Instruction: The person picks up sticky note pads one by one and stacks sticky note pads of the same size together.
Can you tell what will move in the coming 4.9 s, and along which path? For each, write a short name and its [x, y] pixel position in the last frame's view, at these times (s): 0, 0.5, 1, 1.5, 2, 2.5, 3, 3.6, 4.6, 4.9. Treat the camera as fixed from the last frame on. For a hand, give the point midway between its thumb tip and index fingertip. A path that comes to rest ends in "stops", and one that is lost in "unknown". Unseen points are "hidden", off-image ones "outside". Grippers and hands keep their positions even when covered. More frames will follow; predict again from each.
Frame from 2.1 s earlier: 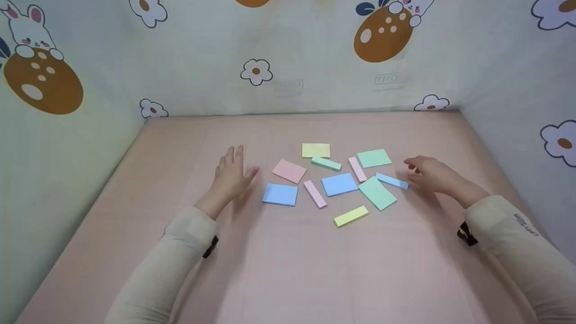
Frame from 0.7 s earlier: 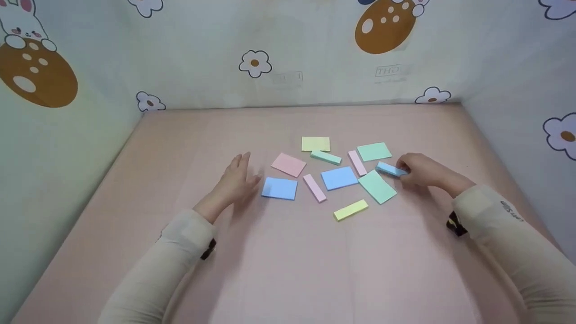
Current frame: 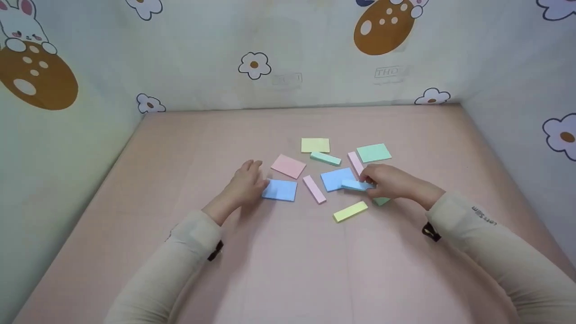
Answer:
narrow blue sticky note pad: [357, 186] [345, 196] [344, 197] [344, 197] [344, 197] [344, 197] [344, 197] [344, 197] hidden hidden
narrow yellow sticky note pad: [350, 212] [350, 212] [350, 212] [349, 212] [349, 210] [349, 210] [348, 193] stops
right hand: [362, 190] [346, 199] [351, 194] [354, 209] [354, 213] [355, 213] [356, 198] [351, 198] [359, 199] [361, 199]

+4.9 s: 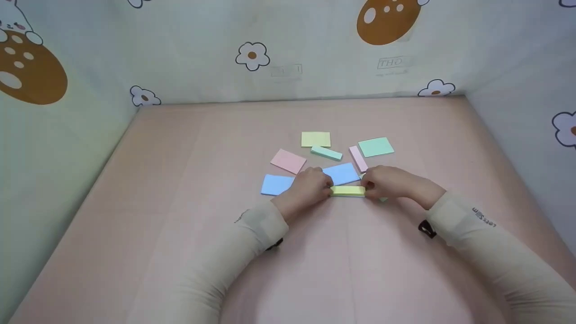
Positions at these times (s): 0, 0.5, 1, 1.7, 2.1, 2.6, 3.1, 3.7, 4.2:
left hand: [328, 191] [328, 191] [326, 192] [327, 192] [326, 192] [326, 186] [324, 187] [322, 185] [316, 186]

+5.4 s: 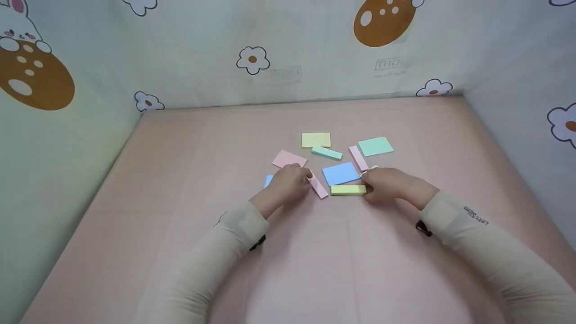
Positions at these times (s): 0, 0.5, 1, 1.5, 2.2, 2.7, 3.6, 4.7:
narrow pink sticky note pad: [317, 185] [317, 185] [317, 185] [317, 185] [316, 184] [317, 187] [338, 208] [346, 209]
left hand: [306, 183] [304, 183] [304, 183] [304, 184] [306, 180] [308, 182] [323, 210] [317, 204]
right hand: [365, 196] [365, 194] [362, 195] [362, 194] [361, 183] [373, 178] [367, 195] [356, 211]

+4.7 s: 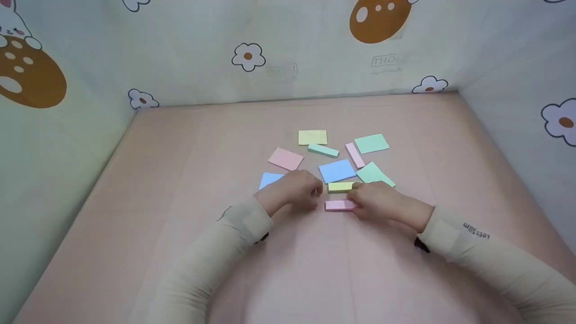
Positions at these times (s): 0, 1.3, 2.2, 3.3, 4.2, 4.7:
narrow pink sticky note pad: [342, 206] [346, 184] stops
left hand: [314, 201] [321, 184] [324, 186] [327, 191] [326, 191] [320, 189]
right hand: [352, 207] [359, 189] [361, 189] [359, 191] [361, 191] [367, 186]

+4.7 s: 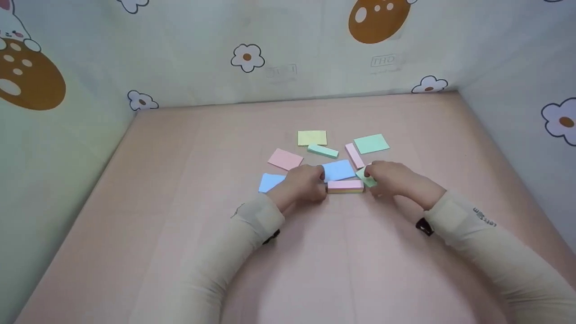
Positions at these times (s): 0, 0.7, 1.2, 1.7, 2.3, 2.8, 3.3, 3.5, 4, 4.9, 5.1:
right hand: [367, 187] [365, 197] [366, 195] [366, 195] [366, 196] [364, 196] [366, 196] [366, 196] [366, 196] [358, 165] [355, 168]

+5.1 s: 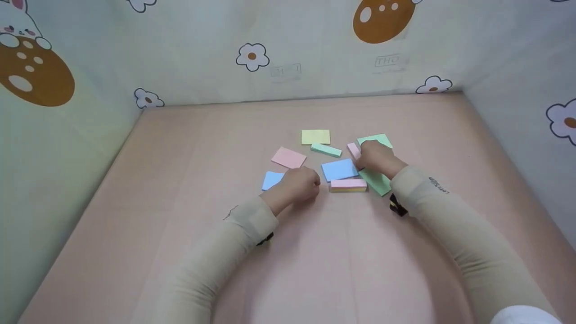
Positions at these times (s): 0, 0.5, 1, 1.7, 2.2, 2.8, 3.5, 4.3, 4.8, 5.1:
narrow pink sticky note pad: [356, 153] [352, 153] [353, 171] [350, 181] stops
left hand: [315, 189] [313, 184] [321, 178] [329, 183] [328, 183] [329, 185] [329, 183] [317, 184] [326, 188] [326, 189]
right hand: [358, 167] [357, 162] [360, 177] [355, 184] [356, 181] [364, 185] stops

